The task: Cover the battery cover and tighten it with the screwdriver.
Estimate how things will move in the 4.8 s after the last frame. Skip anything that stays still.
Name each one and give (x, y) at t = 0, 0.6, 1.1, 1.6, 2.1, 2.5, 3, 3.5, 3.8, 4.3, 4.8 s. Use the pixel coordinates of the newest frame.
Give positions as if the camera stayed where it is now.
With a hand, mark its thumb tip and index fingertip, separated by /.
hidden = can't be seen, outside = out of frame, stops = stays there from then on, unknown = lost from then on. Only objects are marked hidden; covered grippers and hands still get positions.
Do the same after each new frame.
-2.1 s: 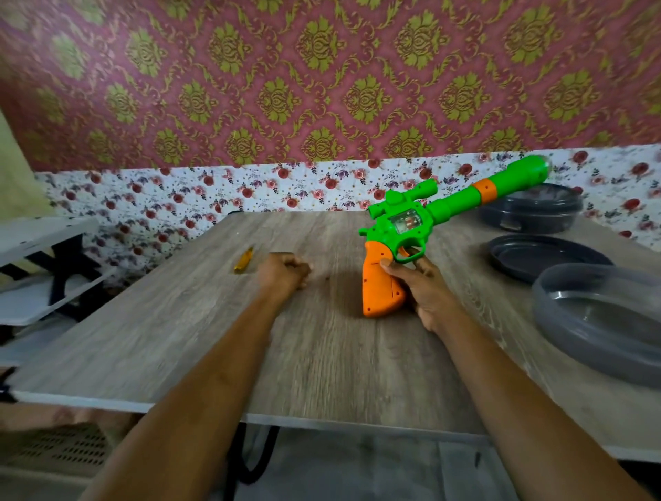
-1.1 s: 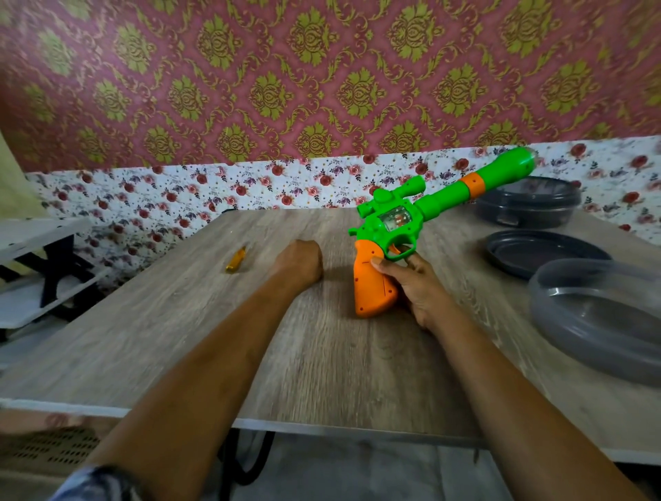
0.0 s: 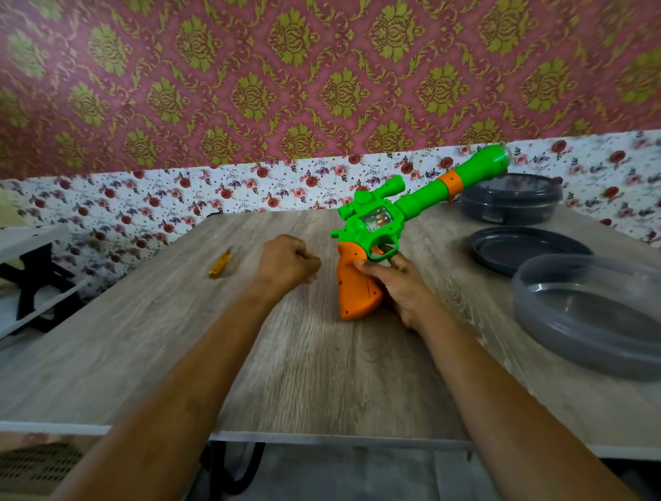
green and orange toy gun: (383, 219) (388, 221) (385, 222) (384, 222) (385, 223) (378, 220) (378, 220) (395, 223) (410, 238) (409, 235) (410, 233)
yellow screwdriver: (221, 263) (221, 263) (221, 263) (221, 263) (221, 263) (222, 256) (223, 246) (252, 265) (280, 321) (303, 341) (315, 325)
tiny metal screw: hidden (336, 267) (340, 274) (339, 276) (349, 305) (358, 329) stops
left hand: (313, 260)/(311, 268) (338, 269)/(343, 272) (343, 273)/(343, 275) (343, 276)/(338, 271) (341, 272)/(340, 273) (248, 245)/(248, 247) (228, 245)/(217, 243) (249, 258)/(234, 250) (281, 307)/(219, 257) (297, 335)/(260, 300) (307, 317)/(277, 285)
right hand: (353, 262)/(359, 246) (356, 260)/(359, 250) (354, 261)/(358, 252) (356, 261)/(358, 251) (357, 257)/(359, 248) (353, 261)/(354, 251) (352, 264)/(353, 250) (360, 271)/(362, 252) (374, 297)/(373, 274) (375, 296)/(375, 269) (375, 294)/(377, 265)

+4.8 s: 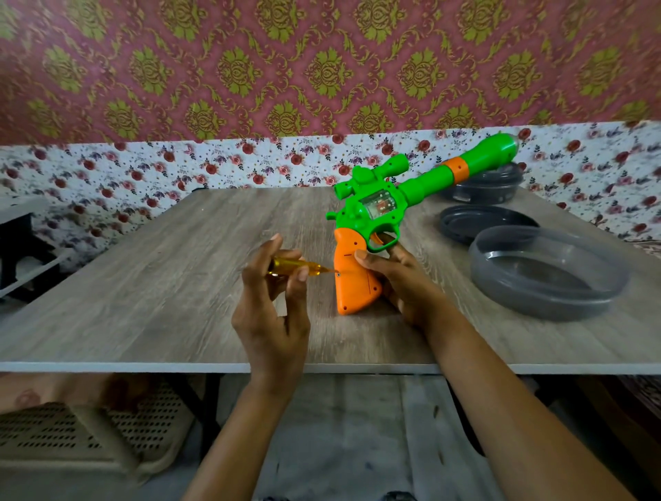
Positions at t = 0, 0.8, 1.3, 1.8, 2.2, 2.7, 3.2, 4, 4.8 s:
yellow screwdriver: (304, 268) (304, 270) (309, 267) (321, 232) (300, 239) (310, 241) (315, 229) (325, 232) (322, 233)
left hand: (297, 263)/(273, 235) (295, 264)/(270, 238) (303, 263)/(283, 227) (331, 225)/(319, 196) (275, 219)/(263, 195) (306, 228)/(292, 199) (311, 229)/(299, 193) (291, 232)/(293, 201) (304, 229)/(298, 201)
right hand: (354, 256)/(357, 233) (355, 256)/(357, 234) (354, 255)/(358, 234) (356, 255)/(359, 232) (356, 256)/(357, 232) (360, 254)/(361, 229) (358, 241)/(362, 219) stops

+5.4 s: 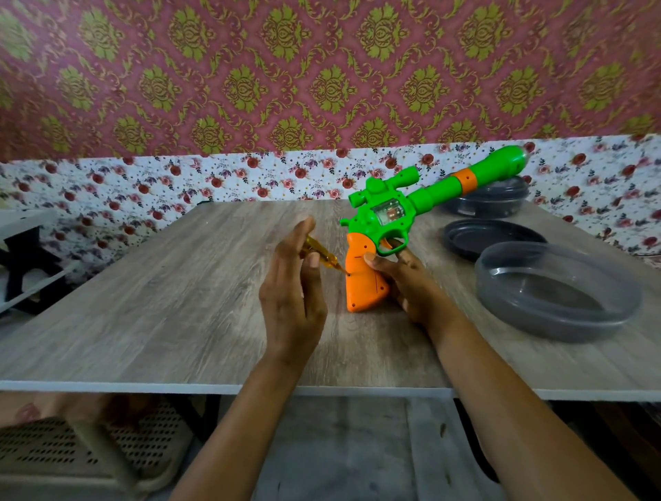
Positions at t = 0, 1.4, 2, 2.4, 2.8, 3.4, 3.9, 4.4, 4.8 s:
left hand: (313, 248)/(306, 215) (312, 253)/(307, 217) (320, 250)/(318, 229) (318, 251)/(315, 223) (310, 250)/(308, 216) (318, 247)/(307, 225) (311, 245)/(303, 220) (312, 246)/(308, 222) (308, 248)/(305, 214)

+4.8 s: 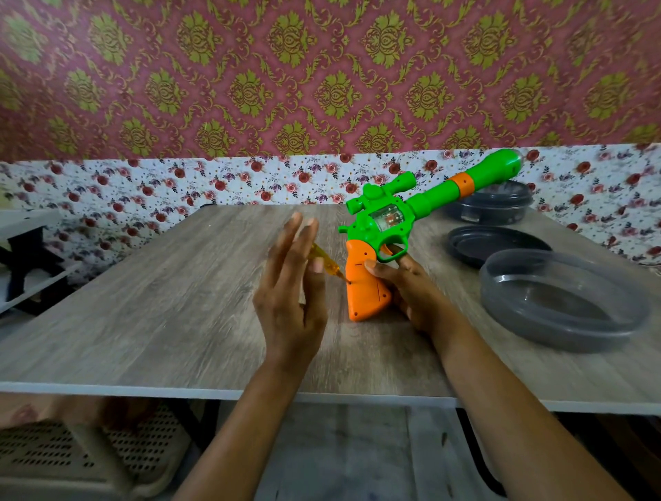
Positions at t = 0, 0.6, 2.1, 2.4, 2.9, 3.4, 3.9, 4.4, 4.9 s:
left hand: (312, 252)/(309, 218) (316, 252)/(311, 234) (307, 251)/(303, 231) (313, 252)/(314, 226) (320, 255)/(315, 233) stops

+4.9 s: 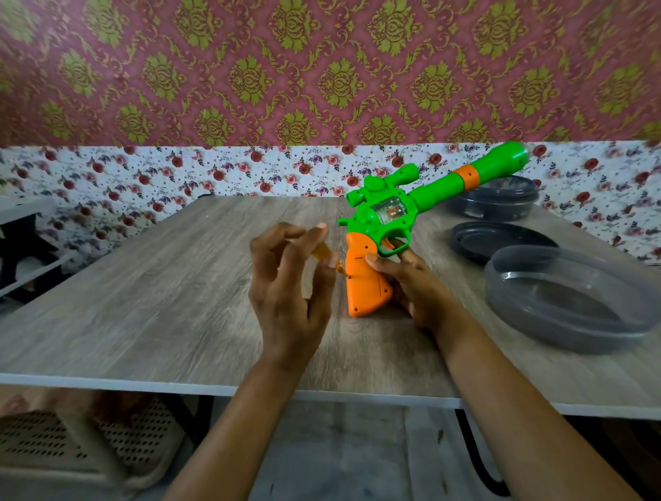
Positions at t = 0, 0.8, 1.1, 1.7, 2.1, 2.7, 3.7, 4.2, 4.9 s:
left hand: (322, 246)/(316, 223) (296, 248)/(306, 214) (313, 243)/(309, 218) (305, 244)/(300, 222) (312, 244)/(308, 225) (316, 245)/(309, 234) (321, 243)/(318, 217) (320, 246)/(316, 216) (298, 241)/(301, 205)

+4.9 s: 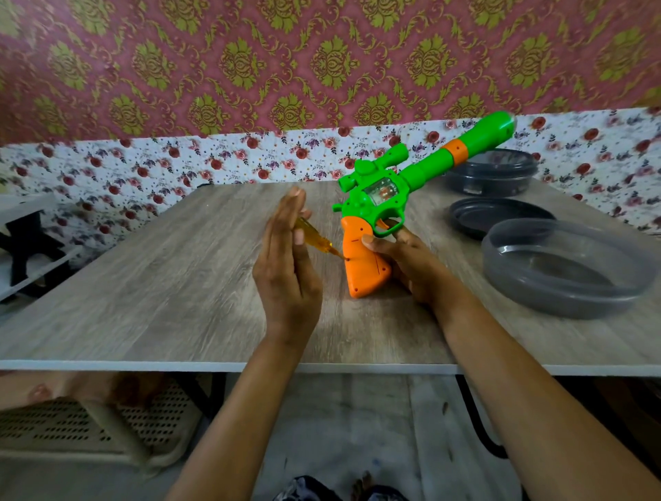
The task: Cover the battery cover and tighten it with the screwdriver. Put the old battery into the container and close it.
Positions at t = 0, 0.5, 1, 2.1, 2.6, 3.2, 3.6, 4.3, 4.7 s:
green and orange toy gun: (387, 191) (382, 195) (358, 220) (319, 243) (273, 241) (187, 238) (188, 235) (185, 222) (185, 222)
yellow screwdriver: (318, 240) (300, 230) (286, 205) (267, 209) (228, 221) hidden hidden (327, 184) (468, 173)
left hand: (297, 222)/(299, 187) (309, 221)/(263, 177) (301, 199)/(299, 194) (286, 197)/(278, 195) (237, 220)/(236, 206) (152, 233)/(144, 215) (150, 228)/(142, 212) (317, 193)/(327, 193) (469, 198)/(480, 190)
right hand: (361, 239)/(364, 220) (358, 243)/(356, 226) (340, 250)/(335, 241) (308, 272)/(306, 237) (238, 275)/(251, 233) (129, 269)/(169, 230) (136, 264)/(169, 228) (378, 216)/(399, 181) (596, 244)/(637, 211)

